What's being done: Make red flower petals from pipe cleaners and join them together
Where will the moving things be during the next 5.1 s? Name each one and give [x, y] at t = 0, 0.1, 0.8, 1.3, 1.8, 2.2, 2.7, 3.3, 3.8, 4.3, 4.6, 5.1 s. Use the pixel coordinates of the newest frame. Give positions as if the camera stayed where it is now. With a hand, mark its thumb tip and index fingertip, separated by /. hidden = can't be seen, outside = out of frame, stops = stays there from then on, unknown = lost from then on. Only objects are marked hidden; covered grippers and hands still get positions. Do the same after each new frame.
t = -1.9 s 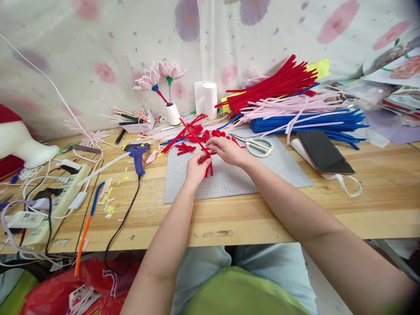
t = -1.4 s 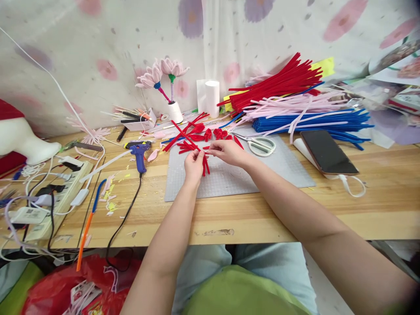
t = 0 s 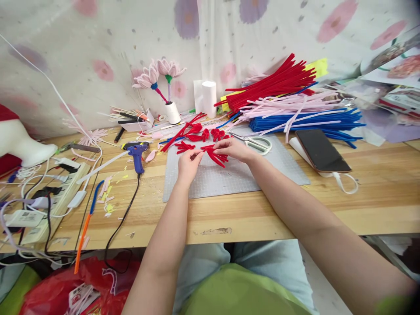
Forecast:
red pipe cleaner petal bundle: [210, 151] [209, 153] [207, 158] [207, 160] [205, 160] [201, 160] [204, 157] [206, 155] [200, 150] [211, 154] [210, 155] [212, 158]
left hand: [205, 154]/[203, 152] [208, 154]/[205, 153] [203, 150]/[199, 155] [205, 152]/[201, 156] [200, 149]/[198, 156] [194, 146]/[194, 155] [201, 150]/[203, 151] [207, 151]/[210, 152] [202, 148]/[204, 152] [211, 155]/[212, 157] [211, 157]/[212, 160] [211, 156]/[213, 160]
right hand: [213, 153]/[213, 154] [213, 153]/[212, 153] [205, 155]/[205, 159] [207, 160]/[211, 165] [201, 158]/[209, 161] [198, 160]/[203, 165] [203, 156]/[203, 161] [202, 164]/[207, 172] [206, 149]/[205, 152] [209, 147]/[213, 152] stops

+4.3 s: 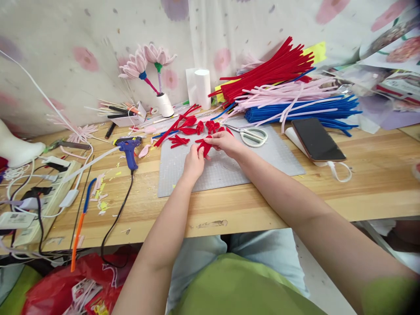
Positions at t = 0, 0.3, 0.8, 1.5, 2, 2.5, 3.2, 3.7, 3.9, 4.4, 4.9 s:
left hand: [206, 148]/[206, 150] [206, 150]/[207, 153] [206, 149]/[208, 153] [208, 152]/[206, 151] [208, 151]/[209, 150] [212, 152]/[213, 153] [208, 152]/[212, 151] [209, 154]/[213, 155] stops
right hand: [202, 140]/[207, 145] [203, 142]/[204, 145] [203, 142]/[205, 146] [204, 141]/[204, 144] [203, 142]/[203, 144] [203, 141]/[204, 144] [204, 145]/[206, 146] [212, 134]/[206, 138] [212, 134]/[209, 137] [210, 135]/[213, 137] [210, 131]/[211, 136]

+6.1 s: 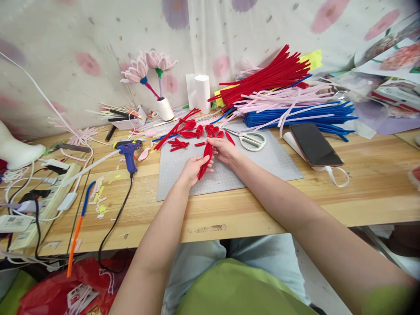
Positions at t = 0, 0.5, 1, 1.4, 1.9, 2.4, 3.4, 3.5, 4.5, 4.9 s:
right hand: [206, 138]/[208, 144] [206, 135]/[205, 142] [203, 140]/[201, 147] [203, 143]/[201, 147] [200, 151]/[202, 152] [202, 149]/[200, 146] [210, 137]/[211, 139] [209, 137]/[210, 139] [205, 142]/[210, 148] [200, 150]/[206, 153]

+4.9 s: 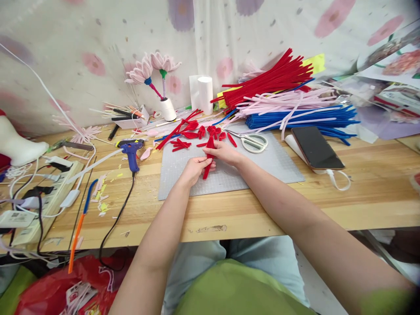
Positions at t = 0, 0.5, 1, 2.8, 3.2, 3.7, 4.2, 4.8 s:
red pipe cleaner petal bundle: [210, 149] [195, 147] [205, 148] [202, 142] [203, 142] [206, 145] stops
left hand: [215, 159]/[215, 161] [201, 150]/[202, 152] [209, 155]/[210, 158] [205, 152]/[207, 153] [206, 152]/[208, 156] [204, 155]/[205, 157] stops
right hand: [202, 150]/[208, 154] [200, 150]/[201, 150] [202, 151]/[206, 154] [204, 147]/[198, 152] [204, 148]/[203, 155] [202, 155]/[203, 155] [201, 157]/[205, 152] [204, 158]/[208, 154]

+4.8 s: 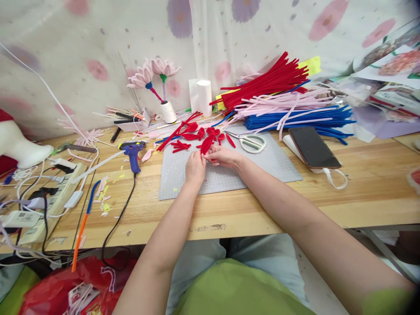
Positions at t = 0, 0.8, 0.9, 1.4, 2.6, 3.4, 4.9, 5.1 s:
red pipe cleaner petal bundle: [207, 144] [207, 145] [207, 144] [210, 150] [208, 147] [210, 152] [202, 147] [202, 147]
right hand: [203, 159]/[208, 155] [203, 153]/[204, 152] [203, 154]/[204, 152] [207, 150]/[209, 147] [204, 152]/[206, 145] [203, 144]/[208, 147] [204, 150]/[207, 144] [205, 150]/[207, 144]

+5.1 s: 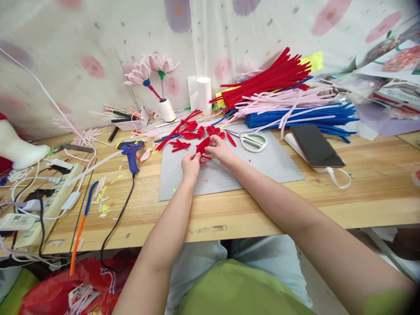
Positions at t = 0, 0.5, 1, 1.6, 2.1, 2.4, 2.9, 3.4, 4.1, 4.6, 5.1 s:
red pipe cleaner petal bundle: [202, 146] [202, 145] [203, 145] [205, 148] [208, 148] [208, 148] [206, 146] [205, 145] [209, 146] [209, 152] [211, 150]
right hand: [205, 149]/[208, 143] [202, 148]/[205, 144] [201, 147]/[204, 145] [203, 141]/[205, 145] [206, 137]/[209, 147] [207, 136]/[208, 146] [203, 148]/[204, 146] [201, 148]/[204, 146] [200, 150]/[202, 154] [205, 140]/[203, 150] [211, 134]/[204, 146]

